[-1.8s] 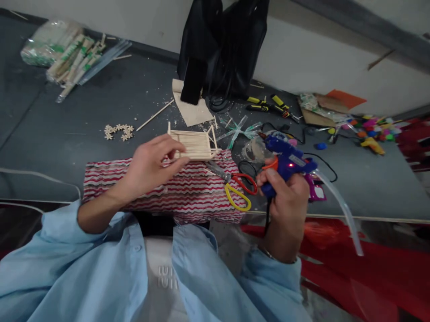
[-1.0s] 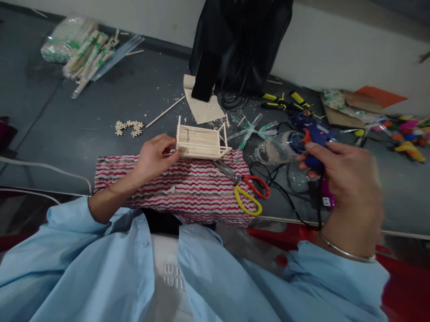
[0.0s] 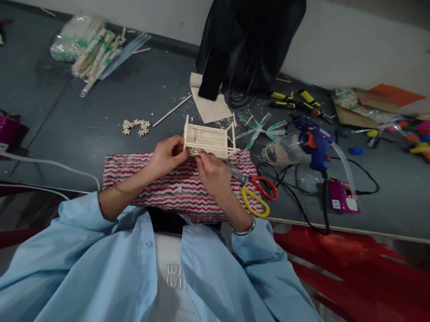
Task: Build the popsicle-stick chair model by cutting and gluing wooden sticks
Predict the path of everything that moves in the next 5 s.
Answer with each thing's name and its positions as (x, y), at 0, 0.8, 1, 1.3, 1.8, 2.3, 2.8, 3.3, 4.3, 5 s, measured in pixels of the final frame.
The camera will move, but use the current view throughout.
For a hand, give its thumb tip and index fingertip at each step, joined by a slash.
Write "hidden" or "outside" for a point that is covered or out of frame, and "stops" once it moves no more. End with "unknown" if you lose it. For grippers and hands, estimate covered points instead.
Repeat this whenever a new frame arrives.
right hand: (198, 157)/(196, 148) (199, 156)/(194, 153) (199, 156)/(194, 153) (199, 156)/(193, 151) (226, 173)/(223, 168) (223, 171)/(221, 172) (218, 159)/(213, 156) (219, 158)/(213, 157) (220, 161)/(215, 158) (220, 162)/(216, 160)

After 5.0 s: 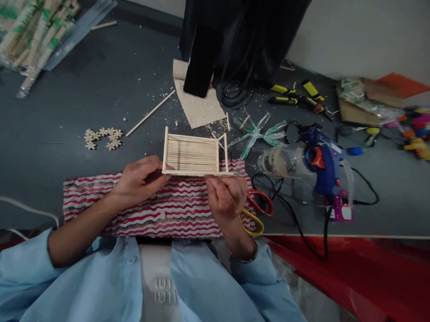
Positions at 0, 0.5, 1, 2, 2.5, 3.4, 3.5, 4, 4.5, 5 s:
left hand: (168, 175)/(170, 175) (168, 175)/(169, 175) (168, 174)/(168, 174) (168, 172)/(166, 173) (167, 172)/(165, 171) (169, 174)/(167, 171) (169, 174)/(167, 172) (169, 175)/(166, 170) (175, 197)/(179, 191) (172, 194)/(174, 195)
right hand: (208, 178)/(203, 175) (209, 179)/(205, 176) (208, 176)/(205, 174) (206, 175)/(204, 170) (206, 175)/(204, 171) (187, 181)/(182, 174) (183, 180)/(178, 171) (188, 178)/(180, 169) (189, 200)/(184, 194) (202, 195)/(200, 191)

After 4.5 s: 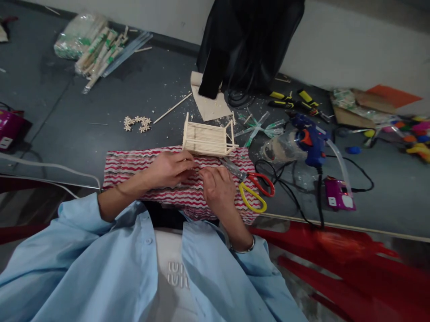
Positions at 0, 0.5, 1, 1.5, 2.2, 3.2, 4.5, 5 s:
long wooden stick: hidden hidden (228, 164) (233, 172) (248, 155) hidden (250, 142) (250, 142)
short wooden stick: hidden (196, 172) (180, 148) (180, 149) (173, 144) (179, 141) (165, 135) (165, 136)
short wooden stick: (234, 118) (234, 118) (234, 118) (234, 118) (234, 118) (238, 121) (234, 164) (234, 164)
left hand: (192, 170)/(195, 167) (188, 171)/(189, 172) (182, 149)/(178, 152) (181, 153)/(179, 153) (174, 151)/(173, 148) (180, 146)/(179, 146) (162, 137)/(163, 134) (164, 138)/(161, 140)
right hand: (203, 175)/(199, 171) (213, 173)/(211, 171) (236, 158)/(229, 154) (241, 184)/(239, 187) (236, 169)/(234, 172) (242, 131)/(238, 136) (249, 116)/(251, 119) (262, 119)/(265, 113)

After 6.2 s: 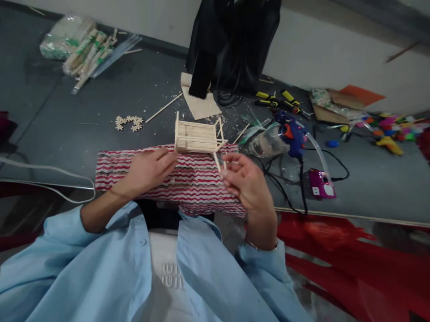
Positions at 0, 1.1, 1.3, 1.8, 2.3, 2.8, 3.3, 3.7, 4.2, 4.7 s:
wooden stick piece: (224, 166) (191, 171) (192, 170) (190, 171) (191, 170) (196, 159) (199, 144) (200, 145) (196, 144) (195, 143)
left hand: (176, 163)/(176, 157) (187, 173)/(181, 176) (184, 173)/(181, 175) (182, 173)/(182, 175) (185, 172)/(186, 173) (186, 165)/(188, 166) (181, 152)/(186, 150) (189, 151)/(196, 145) (189, 149)/(195, 148) (188, 149)/(193, 152)
right hand: (219, 170)/(223, 159) (188, 171)/(183, 169) (188, 171)/(182, 169) (187, 174)/(183, 169) (189, 172)/(186, 172) (194, 160)/(191, 161) (198, 145)/(195, 145) stops

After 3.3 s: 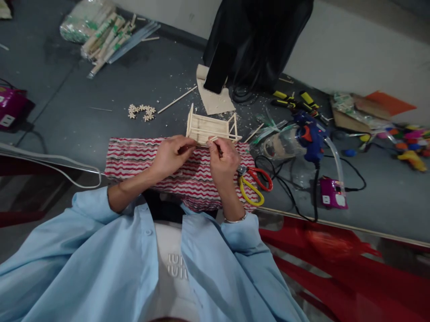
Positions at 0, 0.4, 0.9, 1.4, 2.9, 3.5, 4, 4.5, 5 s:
left hand: (192, 146)/(197, 145) (199, 146)/(207, 141) (200, 144)/(206, 144) (199, 144)/(203, 148) (201, 144)/(205, 145) (203, 143)/(206, 146) stops
right hand: (210, 141)/(207, 140) (210, 142)/(206, 141) (209, 140)/(206, 140) (209, 139)/(206, 140) (210, 139)/(205, 141) (210, 142)/(208, 143) (249, 185)/(249, 169) (250, 188)/(247, 172) (249, 178)/(247, 164)

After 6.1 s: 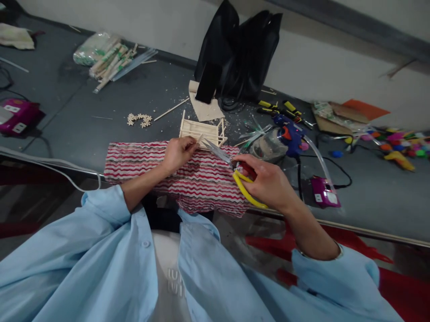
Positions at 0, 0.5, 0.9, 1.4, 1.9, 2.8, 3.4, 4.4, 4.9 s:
wooden stick chair model: (202, 133) (202, 133) (203, 133) (213, 115) (216, 111) (216, 110) (216, 108) (215, 106) (202, 122)
red and yellow scissors: (235, 166) (234, 132) (237, 125) (243, 94) (265, 107) (257, 108) (255, 102) (255, 104) (258, 157)
wooden stick piece: (200, 140) (200, 140) (201, 135) (211, 99) (213, 97) (212, 99) (212, 98) (212, 99) (197, 149)
left hand: (197, 144)/(196, 147) (197, 144)/(198, 146) (198, 140)/(198, 142) (207, 116)/(206, 115) (208, 115)/(205, 109) (210, 112)/(205, 107) (209, 113)/(205, 108) (210, 111)/(206, 111) (193, 153)/(196, 158)
right hand: (236, 174)/(231, 160) (225, 139)/(232, 125) (223, 128)/(233, 119) (228, 97)/(236, 97) (247, 117)/(251, 120) (241, 115)/(245, 122) (239, 111)/(245, 119) (240, 116)/(246, 118) (242, 166)/(245, 158)

